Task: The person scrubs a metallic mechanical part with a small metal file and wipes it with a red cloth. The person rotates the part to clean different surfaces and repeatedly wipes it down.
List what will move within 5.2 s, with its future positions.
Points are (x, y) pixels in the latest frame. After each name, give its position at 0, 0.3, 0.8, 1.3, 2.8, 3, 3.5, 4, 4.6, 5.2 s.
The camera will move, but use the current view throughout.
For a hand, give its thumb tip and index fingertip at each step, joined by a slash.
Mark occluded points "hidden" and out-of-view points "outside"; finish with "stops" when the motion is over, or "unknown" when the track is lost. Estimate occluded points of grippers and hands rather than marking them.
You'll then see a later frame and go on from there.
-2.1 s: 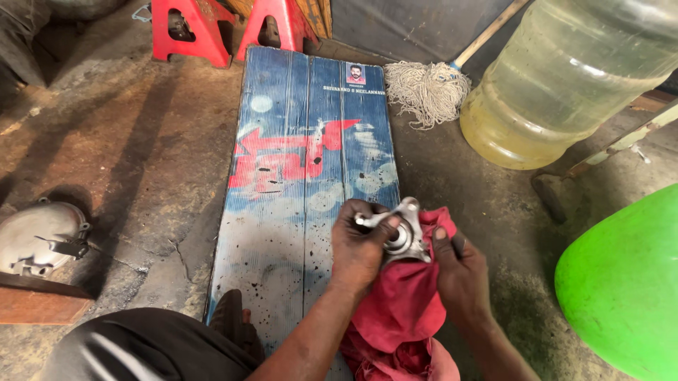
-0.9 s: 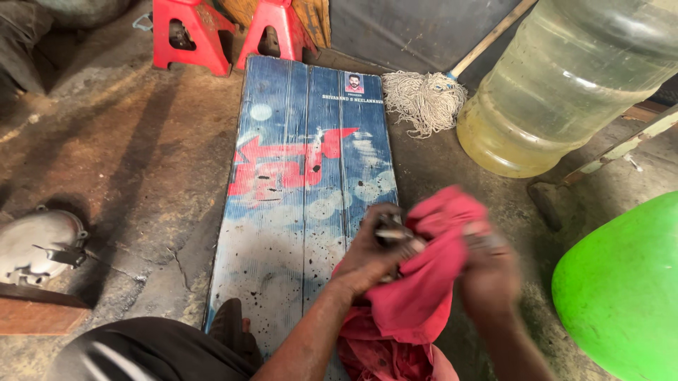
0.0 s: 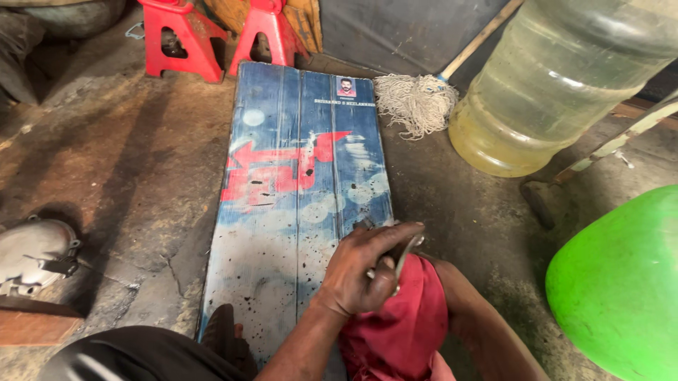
metal wheel hub with four studs: (394, 259) (351, 227) (380, 268) (362, 241) (388, 252) (356, 224) (358, 236) (354, 228) (361, 230) (368, 231)
red cloth: (400, 317) (399, 314) (386, 326) (364, 327) (373, 297) (367, 306) (351, 305) (358, 304) (375, 295) (351, 321)
left hand: (382, 265)/(408, 226) (322, 199)/(354, 182) (355, 225)/(396, 218) (329, 226)/(361, 198) (362, 241)/(390, 209) (324, 210)/(348, 180) (324, 212)/(366, 182) (312, 214)/(345, 180) (321, 221)/(348, 189) (326, 219)/(360, 185)
right hand: (403, 270)/(394, 264) (437, 274)/(455, 302) (395, 282)/(395, 248) (393, 281)/(381, 266) (366, 321)/(405, 240) (384, 319)/(388, 251) (390, 301)/(397, 236) (370, 327)/(381, 248) (355, 323)/(354, 267) (373, 288)/(375, 273)

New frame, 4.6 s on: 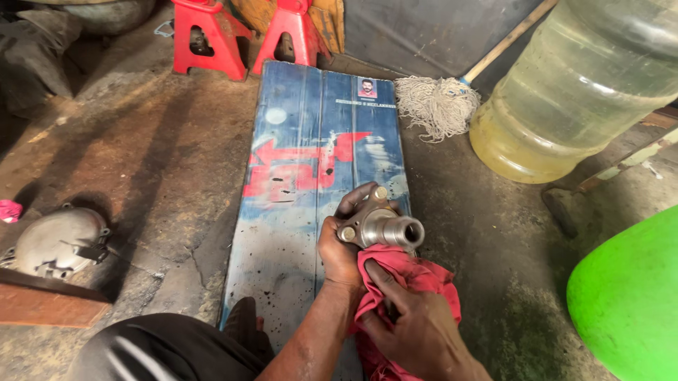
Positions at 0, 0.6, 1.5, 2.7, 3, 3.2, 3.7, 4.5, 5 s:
metal wheel hub with four studs: (381, 228) (388, 228) (373, 235) (412, 275) (396, 266) (379, 251) (385, 243) (392, 256) (393, 257)
red cloth: (405, 291) (387, 315) (437, 300) (455, 309) (436, 319) (411, 340) stops
small metal file: hidden hidden hidden hidden hidden hidden (450, 245) (428, 256) (432, 253)
left hand: (341, 216)/(369, 186) (347, 214)/(382, 182) (337, 212)/(376, 185) (387, 237)/(428, 227) (369, 230)/(410, 214) (352, 219)/(391, 202) (331, 196)/(392, 210) (407, 218)/(402, 228) (407, 214)/(403, 227)
right hand: (372, 320)/(372, 264) (392, 286)/(394, 270) (460, 240)/(453, 230) (474, 242)/(467, 234) (451, 273)/(463, 265) (478, 294)/(493, 255) (433, 260)/(435, 253) (440, 267)/(436, 250) (442, 267)/(439, 265)

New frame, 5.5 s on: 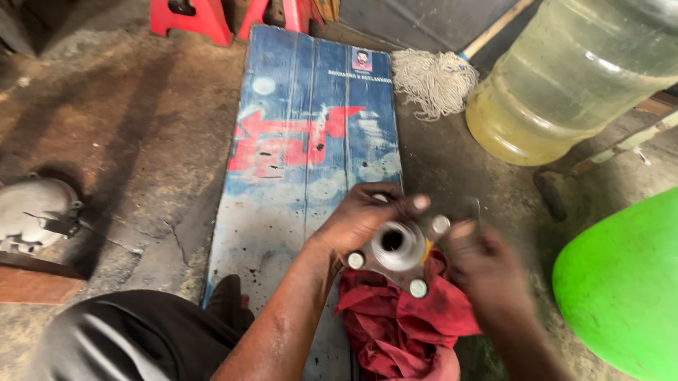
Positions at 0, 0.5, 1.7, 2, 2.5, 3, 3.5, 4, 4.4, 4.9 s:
metal wheel hub with four studs: (397, 244) (428, 217) (380, 199) (383, 202) (386, 204) (380, 198) (388, 203) (377, 204) (387, 204) (382, 197)
small metal file: (470, 214) (479, 213) (422, 214) (423, 213) (409, 226) (419, 211) (413, 215) (381, 233) (409, 224) (422, 214)
left hand: (417, 202)/(413, 211) (411, 219)/(429, 202) (334, 179)/(378, 158) (339, 179)/(379, 157) (338, 182)/(377, 160) (331, 177)/(376, 153) (339, 180)/(380, 158) (328, 181)/(379, 162) (337, 178)/(386, 162) (328, 176)/(387, 159)
right hand: (456, 234)/(445, 236) (456, 213)/(436, 224) (421, 220)/(425, 215) (422, 218)/(427, 211) (398, 233)/(403, 227) (420, 219)/(425, 215) (417, 223)/(421, 215) (390, 245)/(390, 236) (411, 233)/(411, 226) (424, 221)/(425, 219)

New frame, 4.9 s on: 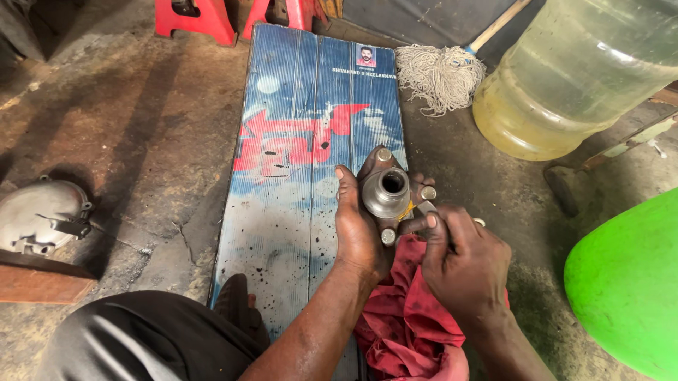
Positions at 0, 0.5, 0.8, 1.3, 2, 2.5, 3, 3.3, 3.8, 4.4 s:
small metal file: (428, 211) (411, 217) (414, 218) (412, 221) (412, 221) (428, 209) (416, 222) (419, 214) (426, 206) (410, 224)
left hand: (332, 173)/(391, 155) (334, 174)/(390, 160) (338, 173)/(393, 162) (342, 171)/(394, 163) (335, 178)/(391, 166) (337, 179)/(392, 166) (337, 181)/(395, 169) (334, 181)/(395, 168) (333, 181)/(399, 166) (323, 180)/(390, 163)
right hand: (430, 217)/(431, 216) (419, 225)/(420, 216) (421, 222)/(423, 217) (424, 223)/(424, 220) (419, 223)/(423, 229) (426, 224)/(425, 223) (421, 221)/(426, 217) (423, 218)/(424, 215) (423, 225)/(424, 232) (409, 230)/(412, 232)

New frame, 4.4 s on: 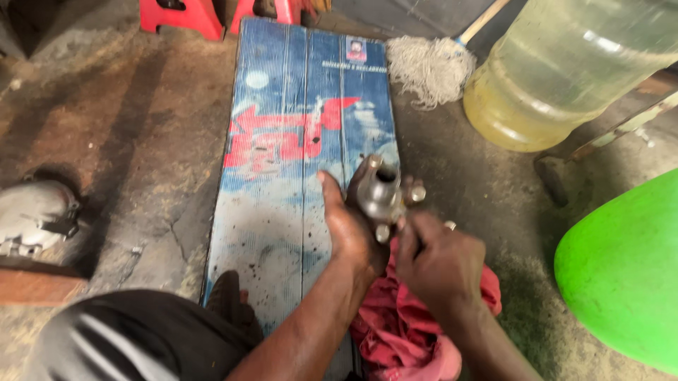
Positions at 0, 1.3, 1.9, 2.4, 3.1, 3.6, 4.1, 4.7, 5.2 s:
small metal file: (403, 215) (423, 198) (418, 199) (418, 196) (417, 201) stops
left hand: (315, 172)/(382, 154) (323, 172)/(375, 147) (332, 174)/(378, 154) (329, 176)/(376, 155) stops
right hand: (402, 221)/(405, 222) (428, 210)/(432, 208) (421, 209)/(426, 211) (421, 212)/(425, 212) (416, 217)/(421, 218) stops

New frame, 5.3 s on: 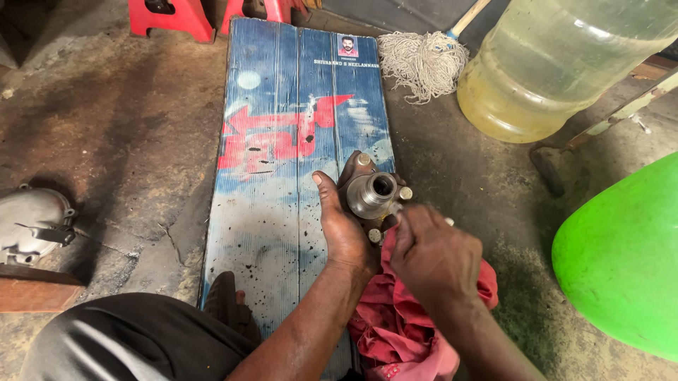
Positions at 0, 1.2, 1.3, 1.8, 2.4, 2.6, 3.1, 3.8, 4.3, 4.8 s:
metal wheel hub with four studs: (373, 196) (363, 188) (367, 188) (365, 193) (372, 194) (372, 198) (370, 201) (371, 197) (378, 204) (379, 209)
small metal file: (395, 211) (391, 205) (393, 205) (385, 215) (406, 195) (397, 206) (393, 212) (397, 207) (406, 208) (405, 213)
left hand: (316, 179)/(366, 160) (303, 178)/(359, 157) (303, 178)/(359, 157) (310, 181)/(354, 161) (311, 178)/(364, 157) (315, 181)/(359, 158) (311, 185)/(354, 161) (313, 184)/(359, 160) (322, 189)/(367, 172) (325, 193)/(367, 179)
right hand: (409, 214)/(412, 215) (398, 214)/(403, 211) (398, 213)/(403, 211) (386, 224)/(390, 218) (409, 202)/(414, 206) (401, 209)/(407, 212) (399, 216)/(405, 219) (399, 211)/(407, 218) (404, 217)/(409, 221) (404, 221)/(408, 227)

